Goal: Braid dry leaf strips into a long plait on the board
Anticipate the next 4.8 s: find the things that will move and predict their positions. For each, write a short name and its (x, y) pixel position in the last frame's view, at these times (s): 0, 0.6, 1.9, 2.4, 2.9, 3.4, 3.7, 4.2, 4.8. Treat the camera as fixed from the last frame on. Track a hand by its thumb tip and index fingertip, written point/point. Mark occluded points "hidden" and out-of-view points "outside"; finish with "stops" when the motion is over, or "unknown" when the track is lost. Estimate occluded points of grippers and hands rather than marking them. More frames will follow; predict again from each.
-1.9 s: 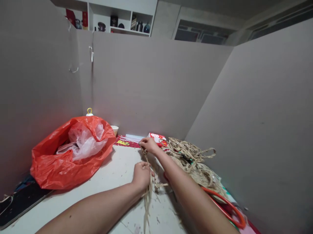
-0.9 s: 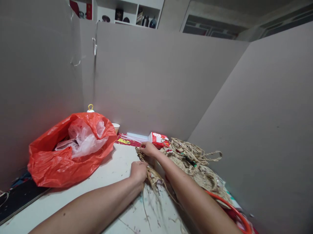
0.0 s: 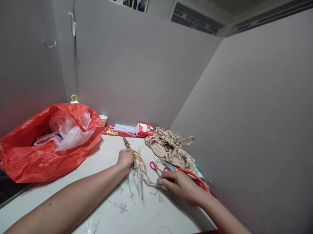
long dry leaf strip: (140, 155) (140, 155) (140, 155) (148, 166) (158, 175) (152, 179) (161, 157) (158, 157) (145, 178)
right hand: (160, 180)/(169, 188) (186, 138)/(185, 139) (191, 199)/(193, 208) (141, 156)/(140, 154) (152, 165)/(150, 164) (148, 161)/(149, 163) (163, 144)/(163, 146) (161, 142)/(163, 143) (131, 154)/(136, 159)

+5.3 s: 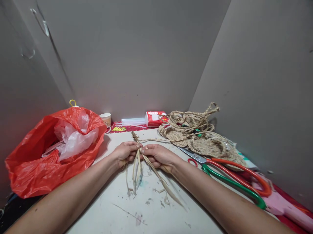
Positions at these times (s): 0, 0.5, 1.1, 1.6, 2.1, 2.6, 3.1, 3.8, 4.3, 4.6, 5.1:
long dry leaf strip: (159, 177) (167, 178) (172, 176) (174, 192) stops
left hand: (143, 146)/(141, 147) (144, 146)/(139, 148) (142, 146)/(139, 149) (141, 150)/(140, 151) (141, 151)/(141, 151) (142, 151)/(141, 152) (145, 149)/(143, 150) (143, 149)/(143, 147) (143, 150)/(140, 147) (142, 152)/(141, 150) (139, 155)/(138, 161)
right hand: (139, 151)/(144, 153) (137, 152)/(146, 155) (139, 154)/(145, 156) (144, 154)/(144, 158) (146, 153)/(149, 159) (144, 159)/(145, 166) (143, 164)/(144, 170) (144, 142)/(145, 149) (136, 146)/(142, 156) (140, 151)/(145, 156) (140, 153)/(148, 157)

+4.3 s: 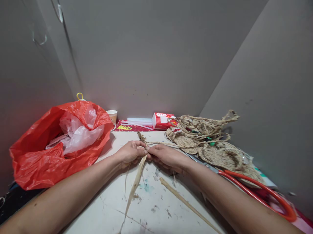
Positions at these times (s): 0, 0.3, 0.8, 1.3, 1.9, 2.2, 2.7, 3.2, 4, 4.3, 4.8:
left hand: (152, 152)/(148, 148) (150, 155)/(149, 152) (147, 157)/(144, 163) (152, 184)/(149, 187) (148, 157)/(148, 160) (145, 157)/(145, 163) (147, 156)/(144, 162) (149, 155)/(144, 159) (151, 154)/(145, 157) (151, 157)/(146, 162) (145, 159)/(145, 167)
right hand: (144, 147)/(150, 158) (148, 153)/(154, 159) (148, 155)/(156, 160) (147, 155)/(150, 161) (146, 155)/(151, 161) (145, 158)/(149, 165) (150, 160)/(153, 167) (148, 163)/(149, 173) (146, 150)/(149, 159) (146, 155)/(154, 164) (148, 159)/(155, 165)

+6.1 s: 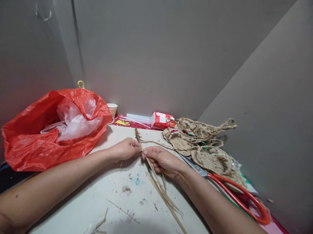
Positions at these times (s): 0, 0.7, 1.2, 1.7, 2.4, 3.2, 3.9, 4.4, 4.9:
dry leaf plait with loose ends: (140, 146) (140, 146) (140, 146) (141, 146) (141, 147) (147, 151) (146, 147) (144, 147) (142, 145)
long dry leaf strip: (170, 208) (170, 208) (170, 208) (170, 208) (170, 208) (170, 208) (148, 169) (131, 162) (142, 175)
left hand: (142, 151)/(143, 158) (143, 153)/(140, 157) (145, 151)/(138, 154) (146, 151)/(143, 154) (150, 154)/(144, 158) (142, 145)/(144, 143) (156, 203)/(163, 198) (140, 149)/(134, 147) (147, 155)/(141, 156)
right hand: (142, 152)/(145, 158) (145, 155)/(148, 163) (143, 159)/(145, 169) (141, 193)/(155, 205) (142, 148)/(144, 158) (145, 148)/(153, 156) (146, 147)/(155, 156) (145, 146)/(152, 155) (144, 148)/(151, 155)

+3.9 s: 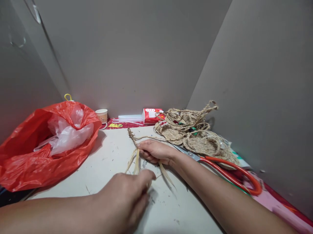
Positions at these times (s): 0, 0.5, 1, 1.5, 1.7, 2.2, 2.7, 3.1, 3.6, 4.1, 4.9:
dry leaf plait with loose ends: (135, 145) (134, 145) (132, 144) (131, 144) (131, 145) (130, 145) (129, 145) stops
long dry leaf strip: (137, 166) (122, 162) (135, 172) (135, 173) (136, 173) (136, 173) (129, 170) hidden hidden hidden hidden
left hand: (146, 196)/(153, 191) (128, 148)/(124, 148) (137, 153)/(132, 155) (136, 149)/(131, 152) (134, 148)/(131, 153) (132, 146)/(129, 153) (131, 148)/(127, 153) (130, 156)/(133, 156) (132, 162)/(134, 156) (131, 154)/(135, 157) (133, 154)/(130, 160)
right hand: (136, 145)/(145, 152) (135, 145)/(143, 151) (134, 147)/(143, 152) (133, 147)/(141, 153) (132, 147)/(137, 154) (132, 147)/(141, 154) (130, 150)/(140, 157) (130, 151)/(136, 161) (127, 153)/(138, 160) (127, 154)/(137, 160) (134, 156)/(139, 162)

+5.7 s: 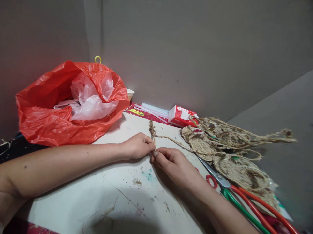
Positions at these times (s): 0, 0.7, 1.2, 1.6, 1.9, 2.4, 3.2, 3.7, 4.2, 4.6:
left hand: (155, 149)/(152, 155) (160, 144)/(155, 151) (162, 149)/(159, 157) (154, 147)/(152, 155) (155, 157)/(154, 155) (159, 147)/(158, 151) (154, 150)/(155, 158) (155, 149)/(153, 156) (158, 148)/(150, 154) (156, 150)/(155, 157)
right hand: (155, 154)/(159, 164) (166, 149)/(170, 165) (156, 144)/(161, 156) (156, 145)/(163, 157) (154, 146)/(165, 159) (159, 144)/(163, 154) (156, 150)/(157, 159) (157, 153)/(158, 161) (151, 159)/(153, 171) (147, 207)/(157, 222)

